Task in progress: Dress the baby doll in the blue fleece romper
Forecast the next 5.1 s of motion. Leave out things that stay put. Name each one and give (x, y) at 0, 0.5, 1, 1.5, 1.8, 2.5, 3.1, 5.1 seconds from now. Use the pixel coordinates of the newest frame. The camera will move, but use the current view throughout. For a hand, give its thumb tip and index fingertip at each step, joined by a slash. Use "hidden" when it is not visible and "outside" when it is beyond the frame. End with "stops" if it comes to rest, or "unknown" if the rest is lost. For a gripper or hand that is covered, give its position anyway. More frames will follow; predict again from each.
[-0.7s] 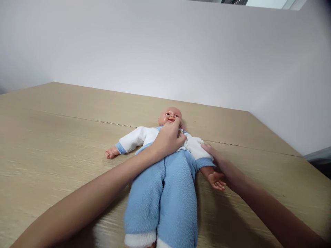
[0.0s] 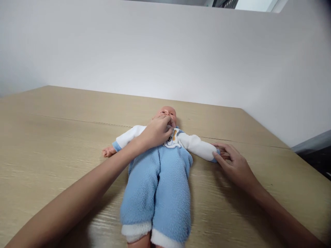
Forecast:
baby doll in blue and white fleece romper: (160, 163) (160, 163) (160, 164) (161, 163) (161, 164) (161, 164) (159, 164) (121, 152)
left hand: (171, 129)/(173, 130) (188, 139)/(185, 138) (191, 151)/(185, 151) (190, 147)/(191, 142) (193, 145)/(190, 143) (202, 151)/(202, 132) (199, 142)/(199, 130) unknown
right hand: (214, 152)/(213, 147) (189, 157)/(189, 162) (189, 152)/(189, 154) (189, 154)/(193, 150) (206, 156)/(210, 148) (211, 157)/(221, 143) (202, 164)/(199, 150) (146, 147)/(145, 149)

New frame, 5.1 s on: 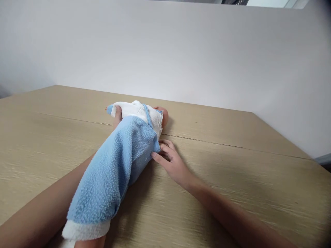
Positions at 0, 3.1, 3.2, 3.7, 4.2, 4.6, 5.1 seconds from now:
baby doll in blue and white fleece romper: (126, 157) hidden hidden hidden (148, 164) (161, 169) (168, 173)
right hand: (152, 153)/(151, 154) (193, 183)/(210, 195) (193, 183)/(210, 195) (193, 183)/(210, 195) (192, 182)/(210, 194) (211, 155)/(201, 150) (221, 151)/(205, 150)

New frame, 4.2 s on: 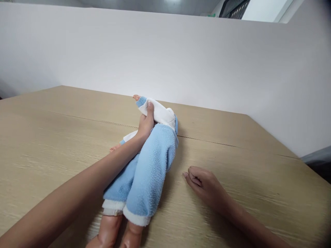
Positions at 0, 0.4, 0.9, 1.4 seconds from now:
baby doll in blue and white fleece romper: (147, 158) (159, 161) (165, 166) (166, 167)
left hand: (154, 100)/(159, 109) (185, 113)/(181, 114) (169, 130)/(164, 126) (152, 130)/(152, 141)
right hand: (186, 174)/(201, 183) (203, 150)/(195, 147) (213, 147)/(199, 147) (196, 152)/(199, 168)

